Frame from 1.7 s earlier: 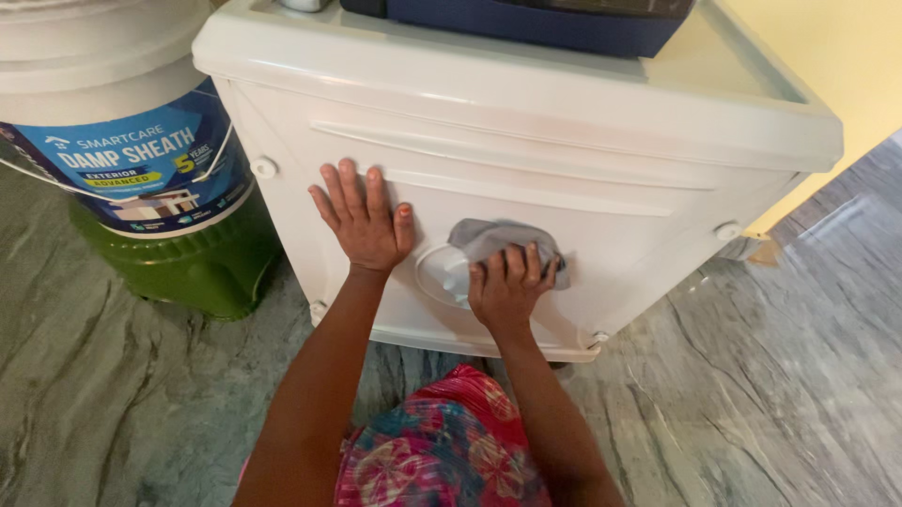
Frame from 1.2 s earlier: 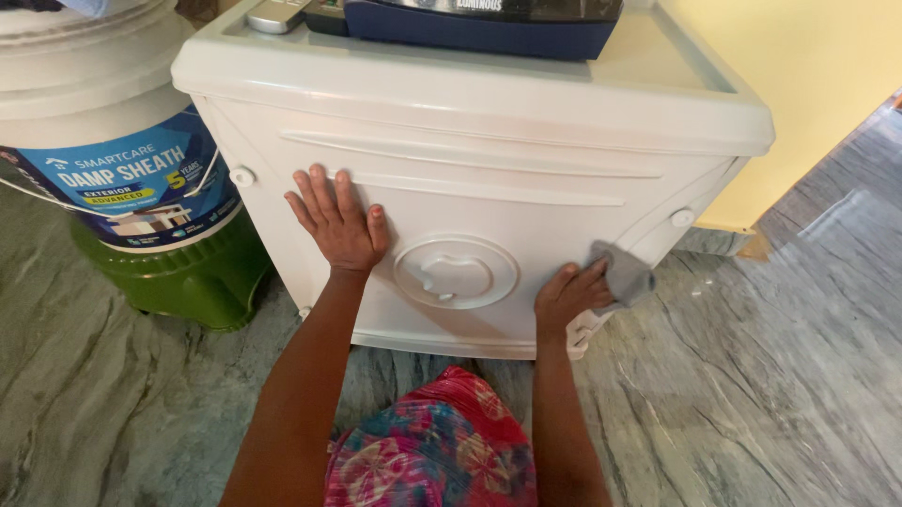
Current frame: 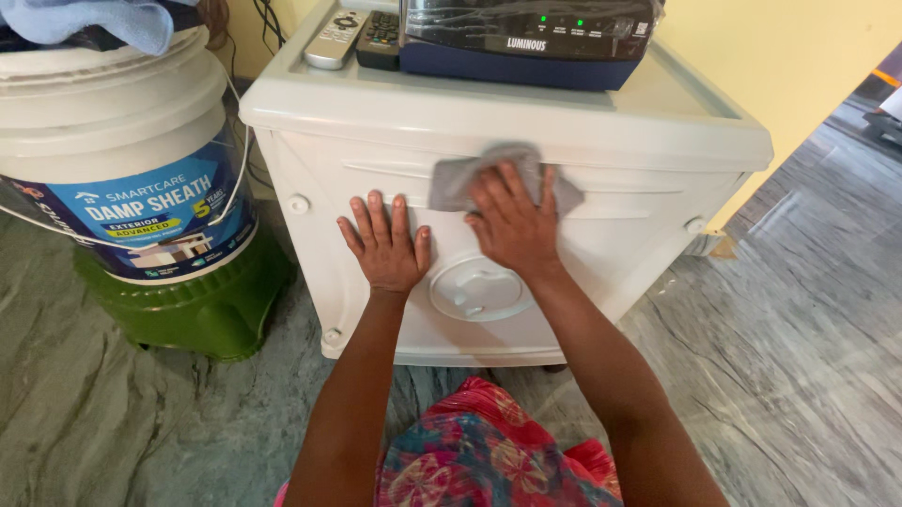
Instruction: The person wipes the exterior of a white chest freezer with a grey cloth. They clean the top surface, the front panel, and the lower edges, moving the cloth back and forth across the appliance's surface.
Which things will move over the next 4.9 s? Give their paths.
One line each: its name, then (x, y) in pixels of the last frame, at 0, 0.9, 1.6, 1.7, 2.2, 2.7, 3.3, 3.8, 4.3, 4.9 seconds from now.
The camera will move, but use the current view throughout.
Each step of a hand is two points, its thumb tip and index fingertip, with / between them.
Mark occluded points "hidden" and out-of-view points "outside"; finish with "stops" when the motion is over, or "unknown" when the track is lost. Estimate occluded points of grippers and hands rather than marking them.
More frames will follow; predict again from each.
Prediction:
grey cloth: (502, 179) (678, 201) (517, 394) (517, 394) (515, 401) (699, 355) (591, 157) (495, 148) (521, 157) (689, 163)
left hand: (421, 227)/(395, 196) (441, 203)/(425, 184) (471, 146)/(463, 101) (469, 143)/(462, 99) (468, 143)/(464, 112) (465, 136)/(450, 100) (470, 133)/(452, 92) (465, 132)/(456, 95) (466, 138)/(452, 103) (465, 139)/(450, 107)
right hand: (468, 212)/(475, 183) (546, 150)/(570, 108) (570, 312)/(593, 296) (561, 357)/(576, 353) (518, 378)/(510, 376) (732, 363)/(721, 330) (580, 171)/(596, 120) (474, 135)/(501, 98) (486, 184)/(522, 101) (657, 201)/(708, 127)

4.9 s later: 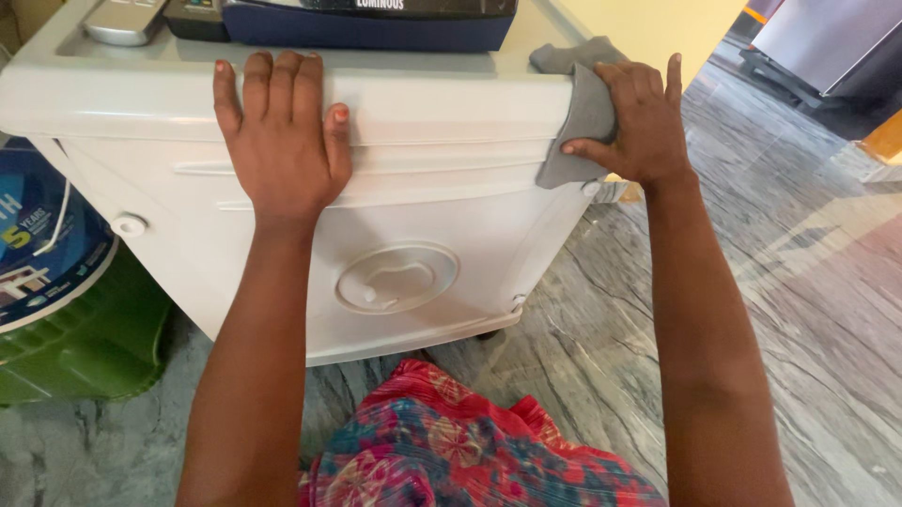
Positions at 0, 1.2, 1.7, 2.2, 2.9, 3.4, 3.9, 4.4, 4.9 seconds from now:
grey cloth: (584, 113) (444, 132) (424, 136) (272, 144) (142, 139) (295, 193) (468, 213) (241, 240) (160, 233)
left hand: (332, 104)/(309, 64) (461, 69)/(418, 16) (446, 90)/(404, 63) (265, 82)/(220, 36) (157, 139)/(58, 95) (347, 187)/(266, 164) (490, 239)/(469, 203) (297, 237)/(256, 209) (209, 222)/(173, 212)
right hand: (561, 154)/(601, 68) (484, 71)/(485, 43) (506, 77)/(506, 70) (515, 79)/(509, 67) (511, 76)/(506, 66) (511, 78)/(507, 64) (512, 80)/(511, 63) (511, 81)/(506, 65) (507, 83)/(500, 62)

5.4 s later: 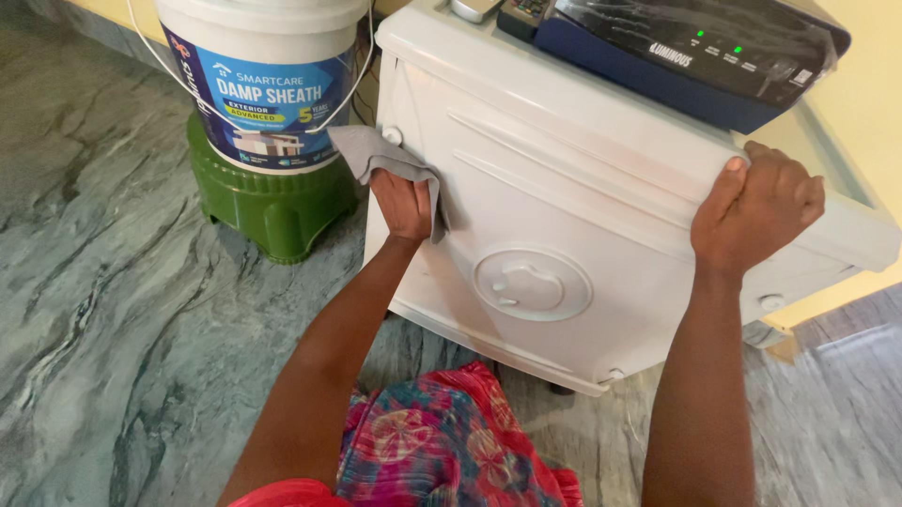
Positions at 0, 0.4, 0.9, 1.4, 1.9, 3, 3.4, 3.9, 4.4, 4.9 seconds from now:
grey cloth: (390, 166) (389, 130) (525, 115) (647, 159) (522, 123) (654, 171) (645, 171) (497, 114) (495, 109) (535, 123)
left hand: (422, 179)/(404, 159) (404, 134)/(380, 100) (567, 140)/(561, 81) (678, 202)/(703, 129) (558, 141)/(557, 60) (689, 204)/(709, 133) (688, 196)/(693, 118) (524, 93)/(508, 38) (517, 53)/(494, 26) (570, 71)/(533, 49)
right hand: (740, 168)/(743, 153) (736, 172)/(739, 153) (737, 167)/(740, 153) (738, 167)/(742, 152) (742, 172)/(746, 157) (740, 160)/(748, 146) (749, 163)/(751, 146) (765, 168)/(764, 150) stops

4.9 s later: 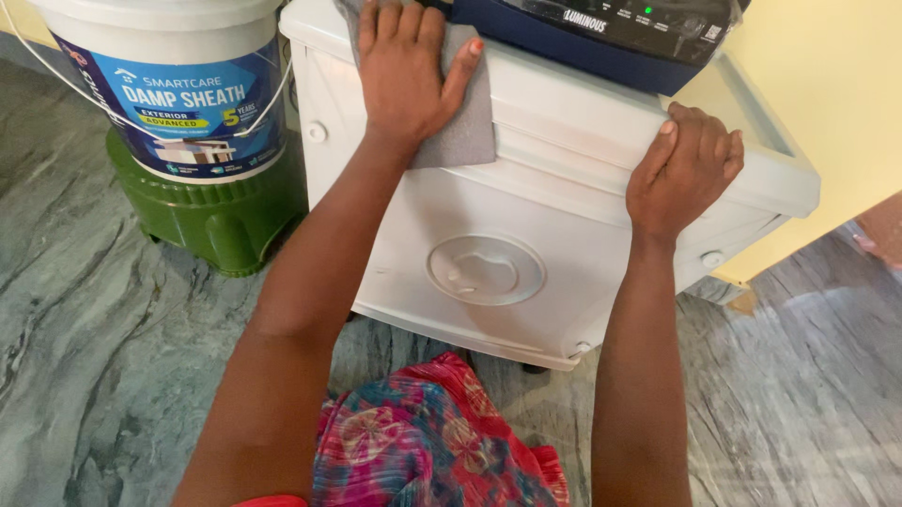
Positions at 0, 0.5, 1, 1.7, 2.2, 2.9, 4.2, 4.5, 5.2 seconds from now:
grey cloth: (451, 99) (549, 130) (542, 125) (339, 191) (340, 166) (347, 175) (500, 117) (581, 146) (724, 193)
left hand: (475, 42)/(438, 23) (609, 111)/(567, 76) (569, 187)/(591, 125) (374, 201)/(343, 177) (369, 168)/(328, 138) (319, 157)/(313, 125) (459, 41)/(459, 6) (454, 67)/(455, 50) (449, 67)/(452, 58)
right hand: (673, 129)/(670, 109) (670, 129)/(667, 111) (668, 132)/(664, 111) (671, 139)/(665, 119) (672, 133)/(665, 118) (669, 136)/(669, 120) (457, 71)/(486, 56) (547, 87)/(578, 89) (746, 143)/(752, 153)

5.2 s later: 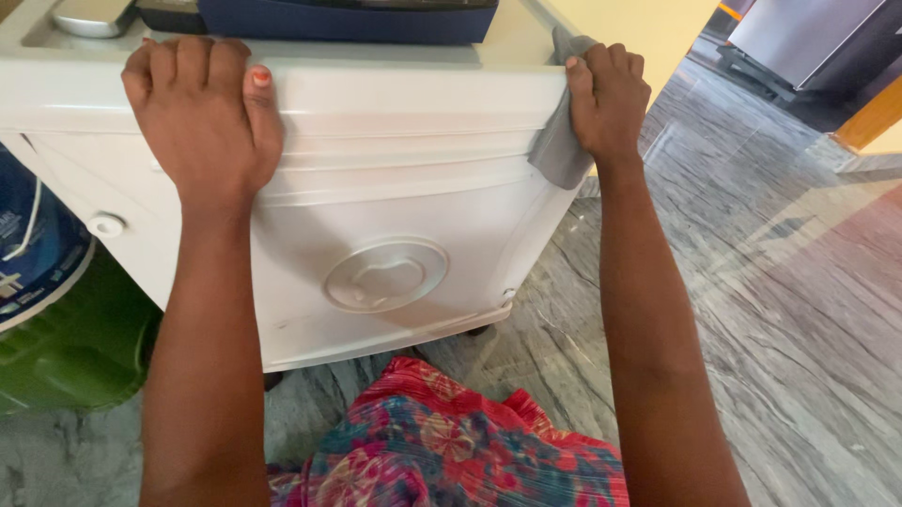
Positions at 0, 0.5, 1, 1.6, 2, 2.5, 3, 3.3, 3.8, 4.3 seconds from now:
grey cloth: (571, 115) (508, 126) (383, 119) (487, 107) (566, 94) (570, 95) (538, 94) (516, 98) (432, 106) (345, 107)
left hand: (243, 79)/(243, 64) (251, 73)/(245, 55) (256, 66)/(241, 47) (254, 69)/(238, 44) (257, 70)/(242, 47) (254, 73)/(241, 49) (257, 71)/(237, 44) (265, 68)/(238, 45) (259, 73)/(244, 46) (257, 81)/(247, 52)
right hand: (573, 64)/(580, 71) (475, 48)/(488, 66) (288, 34)/(332, 62) (417, 36)/(445, 42) (522, 35)/(540, 27) (566, 65)/(557, 42) (506, 52)/outside (462, 54)/outside (398, 35)/(429, 71) (270, 77)/(285, 42)

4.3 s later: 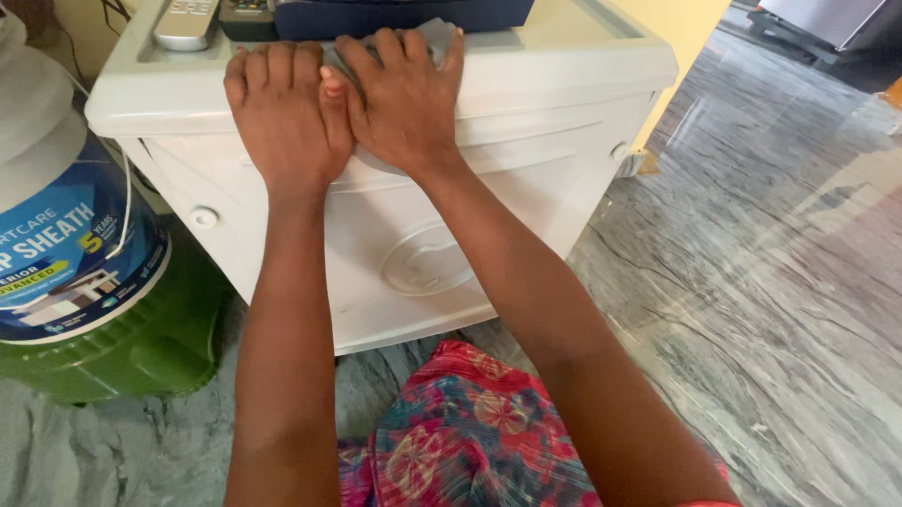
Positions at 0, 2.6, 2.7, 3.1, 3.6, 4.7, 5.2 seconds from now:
grey cloth: (402, 96) (546, 251) (550, 245) (551, 225) (550, 254) (545, 262) (524, 250)
right hand: (337, 74)/(348, 41) (519, 266)/(549, 245) (517, 264)/(548, 239) (523, 251)/(549, 223) (532, 258)/(562, 236) (548, 267)/(555, 254) (489, 274)/(520, 247)

